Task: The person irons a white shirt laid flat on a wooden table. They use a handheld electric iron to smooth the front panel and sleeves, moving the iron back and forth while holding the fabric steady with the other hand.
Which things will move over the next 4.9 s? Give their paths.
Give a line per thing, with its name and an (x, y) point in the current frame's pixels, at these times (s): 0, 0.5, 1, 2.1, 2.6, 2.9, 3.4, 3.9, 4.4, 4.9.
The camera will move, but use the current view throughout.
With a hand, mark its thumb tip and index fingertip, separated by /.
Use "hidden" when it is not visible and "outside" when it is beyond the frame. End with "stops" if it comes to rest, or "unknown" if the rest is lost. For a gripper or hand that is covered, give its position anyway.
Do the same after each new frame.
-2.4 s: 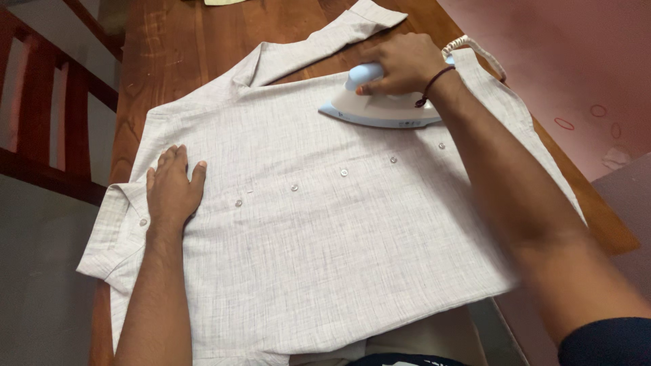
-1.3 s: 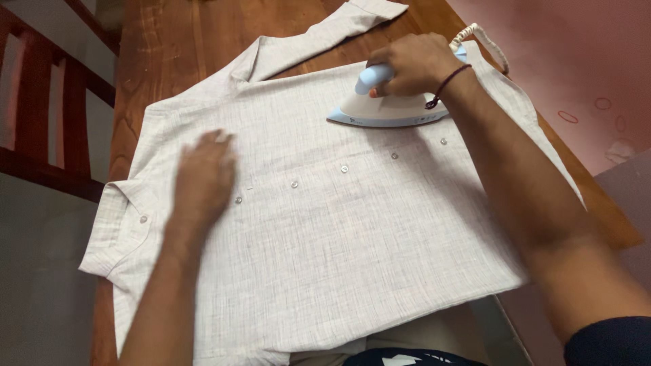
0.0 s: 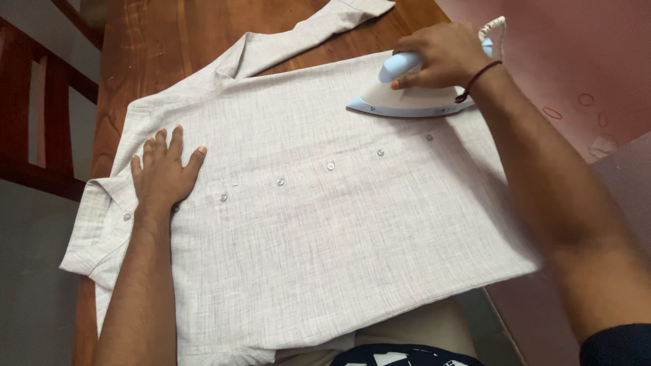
white and blue electric iron: (419, 91) (427, 84) (434, 82) (439, 84) (444, 87) (444, 80) (452, 104) (440, 87) (436, 85) (438, 105)
left hand: (203, 152)/(177, 129) (200, 150)/(172, 128) (201, 151)/(166, 130) (221, 158)/(206, 132) (217, 156)/(192, 130) stops
right hand: (393, 88)/(401, 56) (401, 80)/(412, 51) (408, 78)/(423, 45) (412, 82)/(426, 48) (427, 91)/(433, 54) (417, 77)/(432, 45) (451, 112)/(436, 78) (420, 90)/(428, 53) (410, 81)/(423, 49) (427, 112)/(420, 78)

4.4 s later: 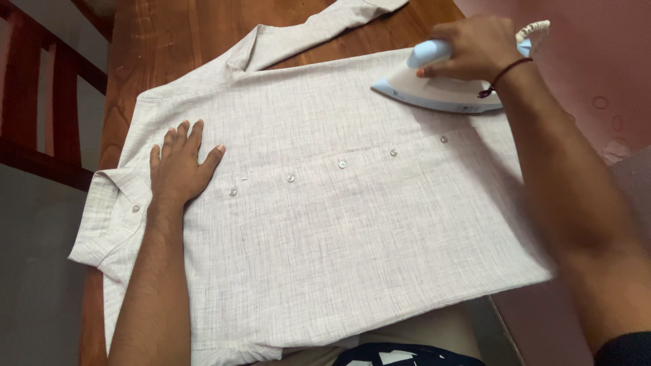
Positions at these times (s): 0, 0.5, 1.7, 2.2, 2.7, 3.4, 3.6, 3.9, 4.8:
white and blue electric iron: (446, 83) (448, 103) (337, 101) (349, 120) (371, 116) (406, 87) (411, 83) (412, 81) (420, 86)
right hand: (420, 78)/(434, 47) (437, 110)/(430, 76) (320, 98)/(318, 68) (338, 126)/(325, 100) (363, 124)/(351, 98) (374, 79)/(392, 52) (377, 69)/(401, 49) (380, 66)/(403, 48) (397, 79)/(407, 45)

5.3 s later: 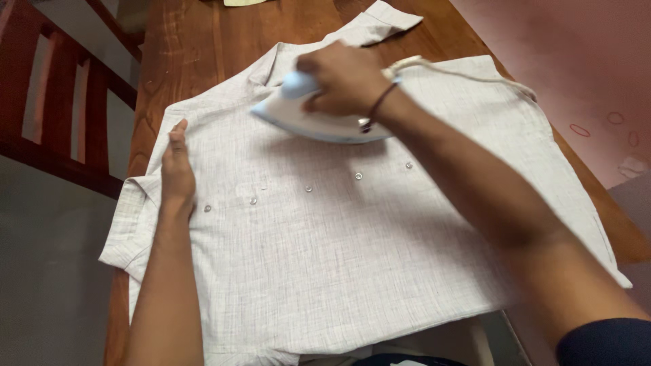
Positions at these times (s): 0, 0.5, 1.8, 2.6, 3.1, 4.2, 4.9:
white and blue electric iron: (325, 112) (235, 158) (305, 143) (357, 126) (382, 114) (431, 114) (459, 97)
left hand: (173, 134)/(185, 121) (130, 142)/(157, 122) (205, 143)/(194, 129) (223, 159)/(207, 138) stops
right hand: (312, 111)/(304, 79) (220, 161)/(204, 136) (289, 144)/(283, 120) (337, 127)/(334, 96) (357, 111)/(362, 84) (412, 117)/(409, 84) (432, 87)/(449, 59)

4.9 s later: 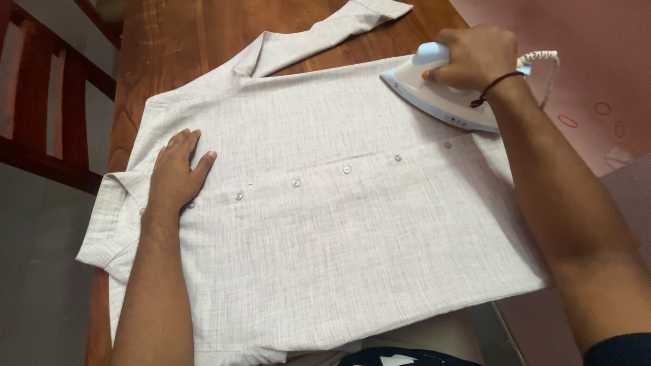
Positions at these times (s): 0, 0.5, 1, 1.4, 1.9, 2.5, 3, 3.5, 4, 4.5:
white and blue electric iron: (452, 89) (460, 91) (470, 84) (471, 83) (473, 70) (456, 65) (437, 63) (340, 179) (328, 195) (363, 186)
white button-up shirt: (328, 194) (328, 194) (328, 194) (328, 194) (328, 189) (315, 181) (314, 175) stops
left hand: (213, 153)/(195, 133) (212, 153)/(195, 133) (212, 153)/(194, 132) (212, 153)/(194, 132) (210, 145)/(189, 124) (199, 141)/(180, 121) (201, 155)/(192, 134) (217, 203)/(192, 177) (214, 205)/(189, 177) (213, 207)/(189, 180)
right hand: (425, 80)/(442, 51) (438, 79)/(452, 50) (443, 69)/(463, 40) (448, 72)/(463, 38) (451, 60)/(467, 26) (434, 54)/(441, 23) (429, 55)/(439, 35) (325, 176)/(318, 146) (308, 198)/(305, 166) (334, 195)/(343, 162)

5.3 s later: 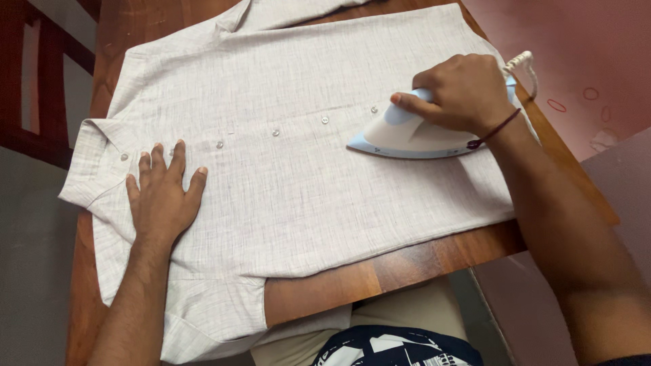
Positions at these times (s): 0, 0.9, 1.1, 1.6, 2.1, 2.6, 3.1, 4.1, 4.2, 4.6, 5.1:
white and blue electric iron: (423, 127) (471, 123) (476, 134) (492, 157) (498, 159) (486, 128) (487, 140) (271, 187) (273, 187) (274, 193) (287, 214)
right hand: (395, 101)/(421, 97) (450, 99)/(469, 90) (464, 125)/(476, 98) (514, 168)/(490, 140) (521, 174)/(486, 144) (478, 117)/(483, 93) (492, 147)/(478, 108) (252, 193)/(245, 164) (247, 191)/(242, 164) (252, 199)/(247, 172) (279, 226)/(258, 202)

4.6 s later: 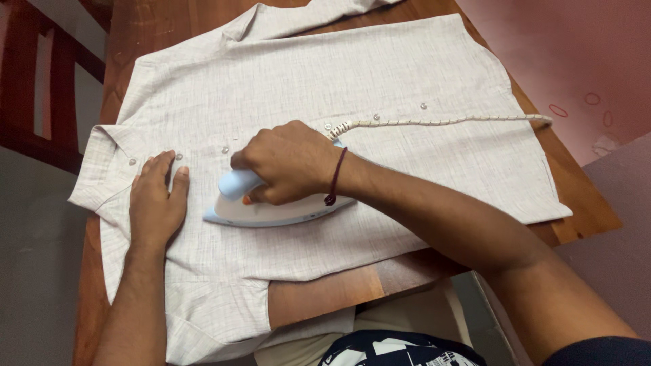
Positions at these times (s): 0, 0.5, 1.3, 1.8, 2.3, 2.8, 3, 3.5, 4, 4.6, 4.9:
white and blue electric iron: (277, 195) (289, 217) (290, 188) (298, 216) (307, 177) (312, 194) (323, 209) (342, 172) (346, 181) (363, 200) (370, 154)
right hand: (255, 202)/(250, 175) (281, 228)/(261, 205) (263, 188)/(271, 163) (287, 223)/(280, 197) (278, 174)/(295, 149) (297, 198)/(301, 171) (316, 216)/(309, 188) (317, 167)/(331, 141) (335, 185)/(333, 159) (365, 201)/(341, 175) (354, 150)/(362, 127)

